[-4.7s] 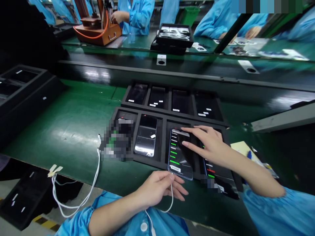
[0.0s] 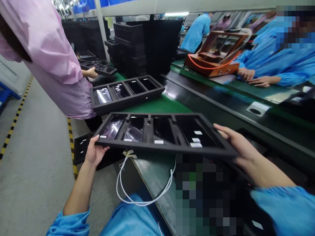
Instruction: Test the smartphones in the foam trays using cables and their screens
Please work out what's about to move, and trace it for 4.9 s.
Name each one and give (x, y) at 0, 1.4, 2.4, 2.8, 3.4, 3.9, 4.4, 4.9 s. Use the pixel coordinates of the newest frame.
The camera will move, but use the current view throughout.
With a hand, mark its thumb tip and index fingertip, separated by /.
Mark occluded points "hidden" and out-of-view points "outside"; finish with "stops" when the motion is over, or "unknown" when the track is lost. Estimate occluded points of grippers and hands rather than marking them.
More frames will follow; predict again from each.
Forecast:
black foam phone tray: (160, 133) (149, 122) stops
black smartphone with white label: (165, 130) (156, 118) (156, 118) (155, 115) (162, 118) (163, 122) (163, 122) (160, 119)
black smartphone with white label: (134, 129) (140, 122) stops
black smartphone with white label: (113, 127) (121, 126) stops
bunch of white charging cables: (145, 193) (133, 190) (124, 178) (116, 163) (120, 159) (119, 160) (117, 162) (133, 172)
left hand: (101, 134)/(105, 133) (119, 150)/(117, 157) (133, 151)/(134, 159) (137, 148)/(142, 157) (141, 147)/(140, 155) (141, 147)/(141, 155) (144, 147)/(147, 155) (162, 140)/(167, 145)
right hand: (211, 120)/(202, 132) (129, 204)/(139, 209) (128, 181)/(131, 177) (153, 120)/(161, 116) (161, 115)/(164, 117) (227, 150)/(234, 156) (201, 143)/(212, 154) (158, 117)/(161, 121)

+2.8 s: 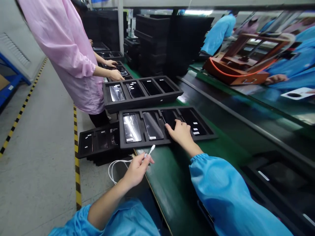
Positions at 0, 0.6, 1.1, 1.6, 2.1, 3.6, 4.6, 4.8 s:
black smartphone with white label: (170, 119) (179, 124) (179, 128) (179, 128) (176, 125) (181, 127) stops
black smartphone with white label: (153, 125) (153, 125) (153, 125) (153, 125) (153, 125) (153, 125) (157, 131) (158, 132)
bunch of white charging cables: (125, 167) (132, 165) (131, 166) (128, 167) (144, 181) (149, 188) (143, 183) (143, 184)
left hand: (152, 156)/(153, 164) (156, 155)/(151, 162) (156, 155)/(152, 162) (159, 156)/(160, 163) (182, 152)/(183, 156) (160, 147)/(162, 155) (162, 151)/(161, 156) (160, 150)/(156, 160)
right hand: (167, 124)/(176, 120) (177, 121)/(180, 122) (253, 171)/(260, 179) (222, 159)/(234, 173) (173, 122)/(175, 126) (181, 125)/(183, 125) (154, 133)/(160, 133) (153, 136)/(161, 135)

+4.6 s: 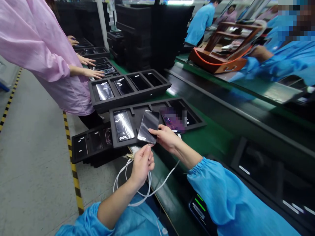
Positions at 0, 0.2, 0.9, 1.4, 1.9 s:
black smartphone with white label: (149, 127) (149, 127) (148, 124) (147, 121) (145, 119)
left hand: (153, 146)/(154, 151) (152, 145)/(150, 155) (146, 149)/(147, 155) (160, 158)/(159, 163) (160, 163)/(158, 152)

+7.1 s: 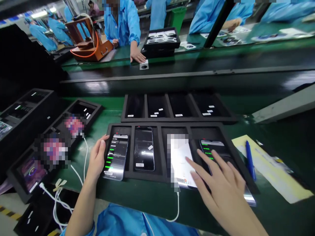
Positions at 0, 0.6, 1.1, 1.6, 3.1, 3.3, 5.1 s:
white earphone cable: (178, 210) (178, 210) (178, 210) (177, 209) (178, 212) (178, 212) outside
blue pen: (250, 159) (250, 159) (250, 159) (250, 159) outside outside (204, 178)
left hand: (104, 139)/(109, 137) (104, 140)/(109, 139) (102, 142)/(106, 140) (179, 199)/(185, 195) (180, 198)/(183, 199) (180, 197)/(183, 199) (146, 188)/(156, 203)
right hand: (194, 176)/(186, 161) (199, 184)/(190, 167) (208, 193)/(195, 184) (265, 180)/(258, 174) (253, 187)/(284, 221) (256, 188)/(289, 224) (182, 169)/(174, 160)

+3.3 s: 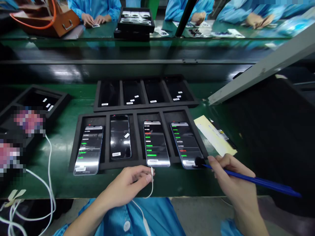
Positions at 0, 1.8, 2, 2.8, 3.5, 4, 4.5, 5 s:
white earphone cable: (152, 188) (116, 233) (100, 203) (87, 210) (88, 186) (85, 191) stops
blue pen: (255, 180) (167, 157) (108, 141) (94, 130) (114, 161) (112, 168) (113, 165) (106, 162)
left hand: (153, 176)/(156, 176) (121, 176)/(133, 186) (77, 184)/(94, 178) (71, 178)/(92, 177) (88, 177)/(97, 185) (86, 170)/(89, 187) (84, 169)/(88, 185) (77, 158)/(77, 149)
right hand: (207, 155)/(224, 175) (153, 151)/(147, 143) (96, 147)/(100, 138) (85, 138)/(88, 131) (93, 152)/(100, 153) (95, 157)/(110, 168) (95, 157)/(111, 165) (100, 156)/(94, 150)

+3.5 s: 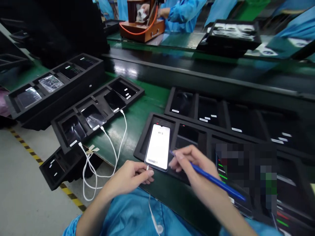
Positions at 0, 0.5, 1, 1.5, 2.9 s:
blue pen: (209, 177) (194, 180) (199, 179) (188, 171) (181, 166)
left hand: (156, 171)/(154, 181) (151, 162)/(145, 177) (149, 160)/(145, 175) (146, 147)/(145, 138) (146, 141)/(147, 134)
right hand: (174, 152)/(172, 155) (168, 157)/(177, 175) (172, 157)/(180, 173) (175, 159)/(170, 150) (169, 158)/(167, 148)

